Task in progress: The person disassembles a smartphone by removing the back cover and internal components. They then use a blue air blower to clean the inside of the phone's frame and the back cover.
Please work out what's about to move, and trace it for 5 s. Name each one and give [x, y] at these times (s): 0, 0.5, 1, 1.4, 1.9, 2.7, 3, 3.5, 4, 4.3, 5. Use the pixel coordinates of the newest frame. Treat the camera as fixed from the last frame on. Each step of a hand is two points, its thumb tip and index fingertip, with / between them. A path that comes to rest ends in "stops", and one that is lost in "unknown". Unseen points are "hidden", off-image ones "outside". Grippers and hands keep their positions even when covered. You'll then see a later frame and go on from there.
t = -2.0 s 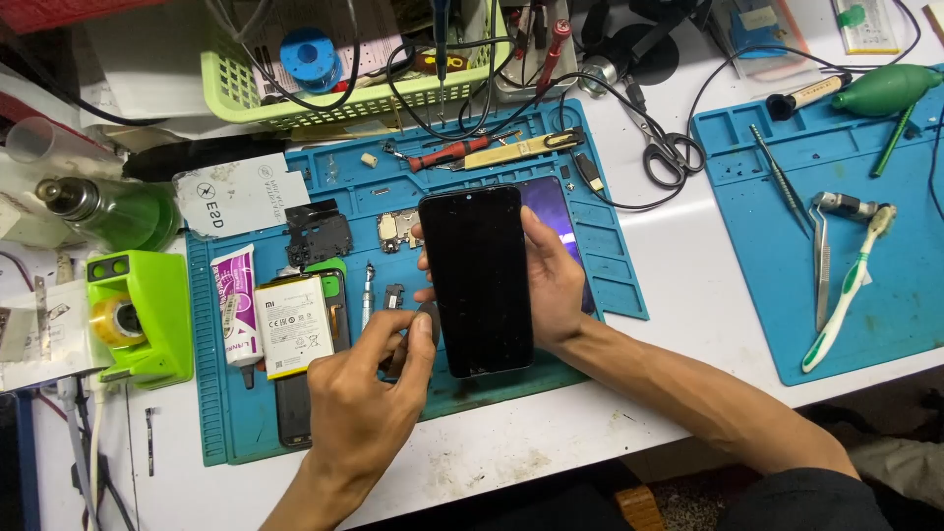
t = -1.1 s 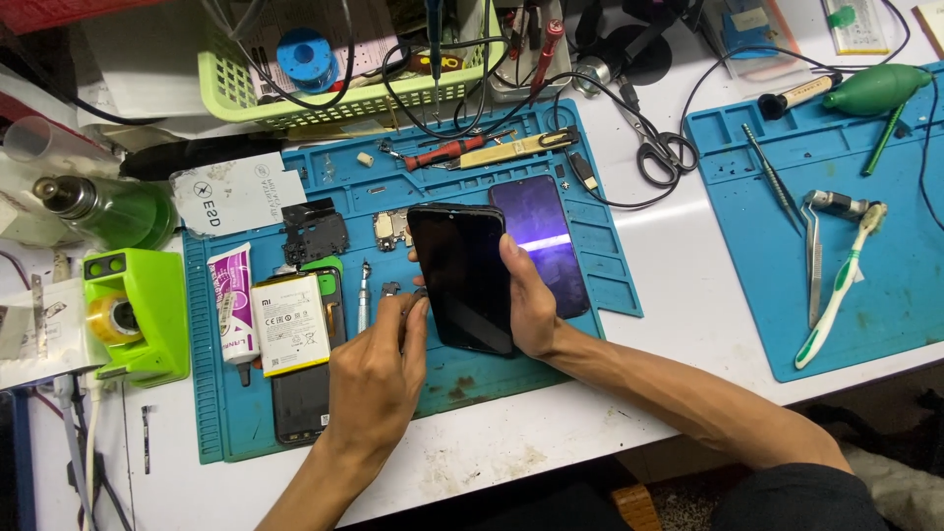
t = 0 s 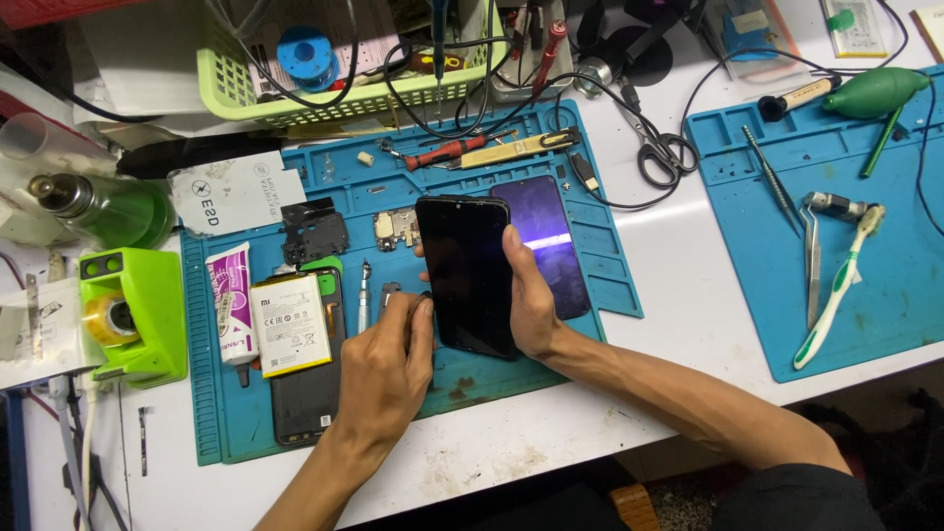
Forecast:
phone display panel: [469, 276] [470, 278] [476, 277] [481, 279] [483, 273] [490, 263] [482, 279] [476, 291] [476, 295] [476, 298] [476, 312]
flat metal pry tool: [417, 307] [411, 328] [409, 341] hidden hidden [418, 357] [396, 337] [380, 323] [404, 310] [404, 313] [404, 321]
left hand: [429, 311]/[429, 320] [431, 314]/[432, 321] [438, 331]/[439, 331] [455, 339]/[450, 336] [459, 340]/[452, 337] [446, 340]/[442, 339] [423, 320]/[419, 315] [404, 306]/[400, 297] [422, 294]/[410, 290] [426, 299]/[412, 296] [425, 321]/[415, 315]
right hand: [513, 231]/[430, 233] [519, 224]/[430, 226] [515, 208]/[491, 175] [472, 255]/[478, 188] [449, 287]/[475, 194] [455, 258]/[495, 177] [446, 292]/[494, 204] [429, 311]/[490, 246] [428, 313]/[489, 256] [432, 316]/[494, 262] [431, 324]/[509, 282]

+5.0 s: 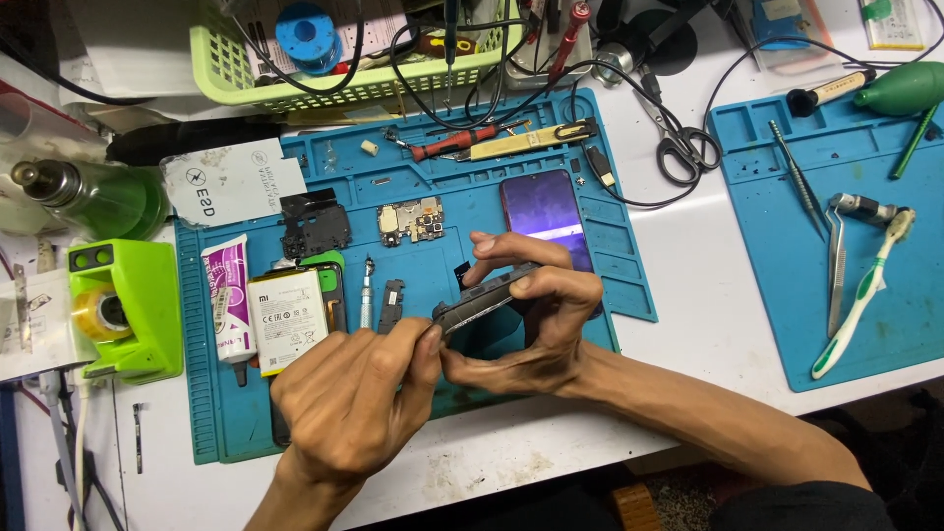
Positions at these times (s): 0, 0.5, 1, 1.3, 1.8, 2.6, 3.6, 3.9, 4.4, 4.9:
phone display panel: [487, 323] [481, 318] [477, 317] [479, 320] [480, 330] [479, 342] [448, 334] [448, 319] [448, 331] [458, 330]
phone mid-frame: [482, 301] [475, 297] [471, 297] [476, 300] [480, 309] [480, 322] [442, 315] [445, 296] [447, 311] [456, 309]
flat metal pry tool: [410, 332] [409, 338] [412, 327] hidden hidden hidden hidden [386, 309] [392, 314] [398, 318]
left hand: [433, 335]/[422, 326] [414, 329]/[410, 331] [422, 326]/[408, 325] [427, 332]/[409, 323] [422, 346]/[410, 323] [425, 352]/[407, 329] [386, 336]/[375, 317] [385, 325]/[378, 307] [398, 334]/[379, 312] [397, 336]/[386, 315]
right hand: [439, 333]/[524, 294] [433, 337]/[517, 289] [432, 335]/[512, 287] [432, 338]/[517, 298] [433, 344]/[515, 314] [440, 350]/[514, 338] [410, 338]/[464, 334] [411, 327]/[476, 305] [415, 337]/[474, 326] [417, 337]/[488, 321]

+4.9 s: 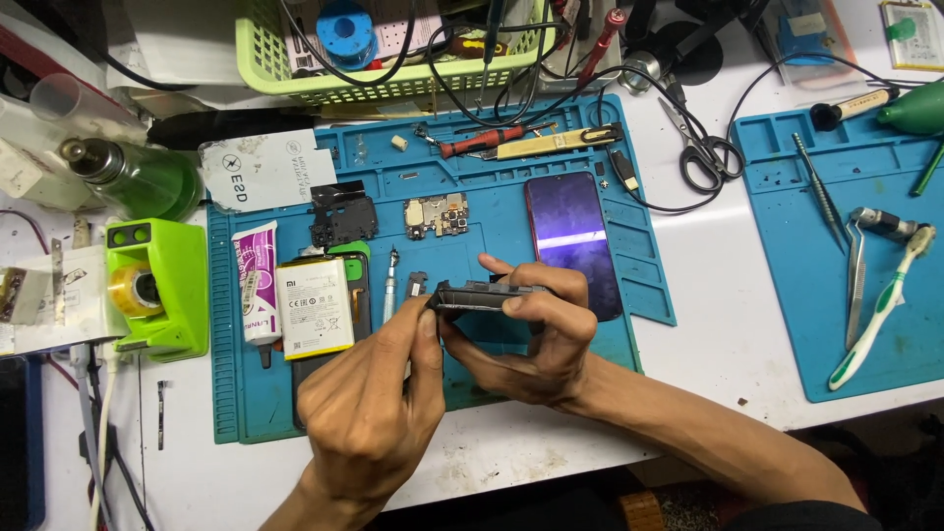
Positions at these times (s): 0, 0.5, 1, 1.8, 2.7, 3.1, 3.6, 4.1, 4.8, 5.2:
phone display panel: [487, 319] [498, 323] [498, 337] [499, 339] [500, 333] [501, 333] [505, 306] [500, 290] [521, 280] [512, 316]
phone mid-frame: [485, 298] [498, 303] [504, 318] [505, 321] [506, 315] [507, 315] [498, 285] [486, 270] [511, 261] [502, 298]
flat metal pry tool: [432, 302] [444, 303] hidden hidden [456, 303] [451, 310] [437, 313] [432, 313] [446, 290] [438, 312]
left hand: [431, 319]/[421, 298] [442, 322]/[429, 301] [459, 333]/[438, 313] [453, 336]/[436, 313] [439, 325]/[436, 305] [447, 339]/[438, 314] [438, 320]/[438, 314] [439, 305]/[435, 299] [448, 293]/[439, 295] [425, 291]/[420, 286]
right hand: [444, 325]/[520, 309] [454, 329]/[536, 311] [465, 337]/[541, 335] [459, 329]/[541, 337] [455, 341]/[536, 331] [457, 341]/[544, 327] [459, 326]/[536, 271] [470, 323]/[517, 244] [489, 303]/[559, 236] [461, 334]/[535, 289]

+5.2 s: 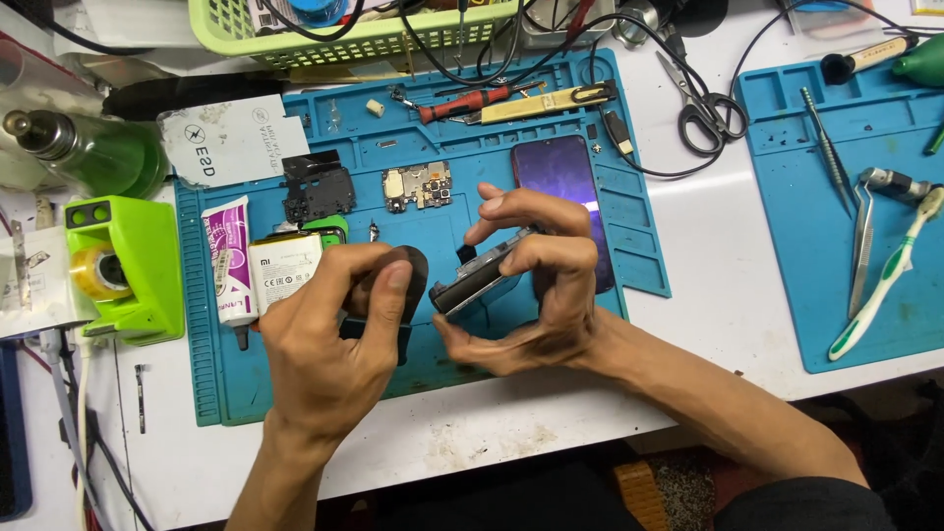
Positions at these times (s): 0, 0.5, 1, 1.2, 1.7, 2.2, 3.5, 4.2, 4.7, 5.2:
phone display panel: [491, 294] [495, 297] [492, 326] [491, 327] [489, 324] [484, 308] stops
phone mid-frame: [479, 274] [488, 278] [491, 303] [490, 303] [487, 302] [477, 288] [466, 286] [476, 284] stops
flat metal pry tool: [400, 292] [426, 310] [421, 342] [431, 362] stops
silver precision knife: [373, 233] [373, 233] [373, 233] [373, 233] [364, 267] [348, 284] [451, 342] [402, 341] [393, 341] [362, 332]
left hand: [398, 268]/[393, 263] [424, 290]/[418, 299] [436, 306]/[410, 288] [364, 266]/[350, 267] [373, 270]/[352, 270] [343, 295]/[346, 268] [428, 355]/[422, 322] [413, 326]/[414, 304] [325, 318]/[407, 310] [345, 317]/[358, 294]
right hand: [439, 313]/[513, 263] [444, 318]/[523, 267] [446, 336]/[535, 309] [447, 342]/[532, 309] [443, 341]/[520, 300] [446, 327]/[512, 285] [431, 335]/[502, 291] [437, 325]/[508, 290] [436, 331]/[501, 300] [442, 330]/[511, 297]

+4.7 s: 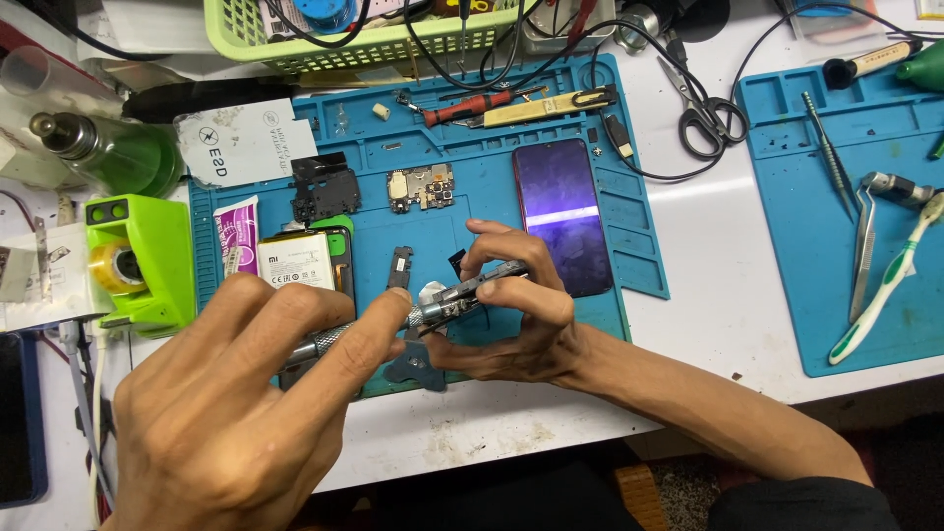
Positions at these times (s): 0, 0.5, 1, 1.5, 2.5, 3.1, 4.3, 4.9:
phone display panel: [475, 310] [472, 307] [468, 311] [470, 306] [493, 277] [499, 289] [454, 264] [470, 279]
phone mid-frame: [470, 288] [474, 284] [466, 291] [466, 286] [476, 258] [480, 278] [430, 265] [443, 281]
silver precision knife: [376, 326] [357, 314] [354, 269] [363, 314] stops
left hand: [318, 307]/[396, 301] [338, 308]/[350, 285] [369, 262]/[345, 267] [389, 278]/[386, 271] [460, 311]/[466, 212] [480, 316]/[445, 180] [460, 322]/[413, 205] [477, 339]/[440, 213]
right hand: [431, 326]/[490, 295] [436, 324]/[500, 292] [439, 322]/[501, 285] [438, 318]/[502, 284] [462, 308]/[508, 234] [488, 327]/[499, 240] [454, 315]/[437, 200] [452, 333]/[457, 217]

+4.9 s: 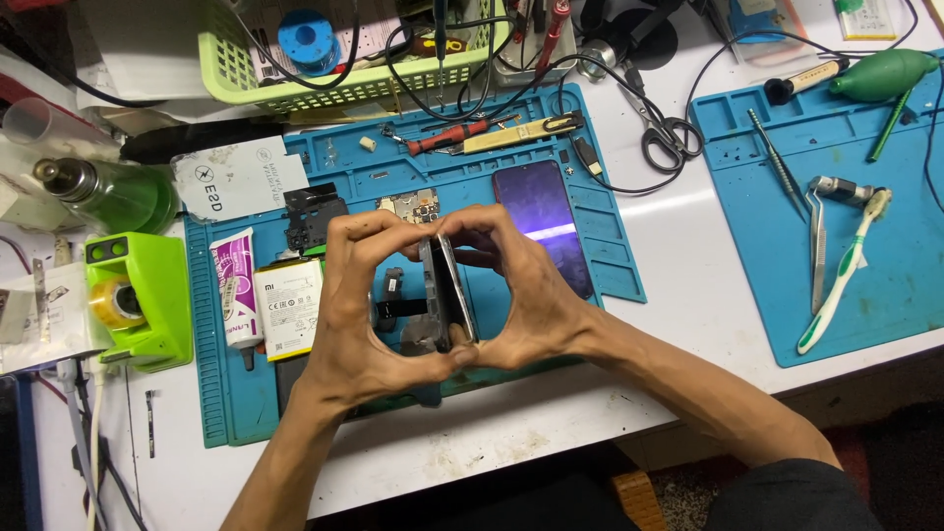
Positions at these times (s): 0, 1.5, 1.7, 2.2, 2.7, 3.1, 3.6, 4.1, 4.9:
phone display panel: [460, 289] [489, 204] [512, 181] [550, 148] [561, 148] [557, 153] [594, 131] [480, 218] [474, 257]
phone mid-frame: [435, 292] [351, 253] [335, 247] [337, 231] [342, 239] [340, 247] [324, 252] [310, 281] [324, 277]
left hand: [470, 344]/[430, 230] [320, 288]/[279, 188] [280, 276]/[251, 192] [255, 254]/[239, 206] [264, 271]/[240, 213] [271, 292]/[237, 218] [262, 273]/[232, 211] [210, 222]/[309, 178] [236, 211]/[332, 189]
right hand: [446, 341]/[445, 233] [468, 265]/[460, 156] [502, 225]/[487, 121] [584, 147]/[545, 93] [600, 149]/[554, 88] [598, 147]/[547, 91] [628, 133]/[587, 70] [495, 180]/[465, 206] [484, 240]/[483, 175]

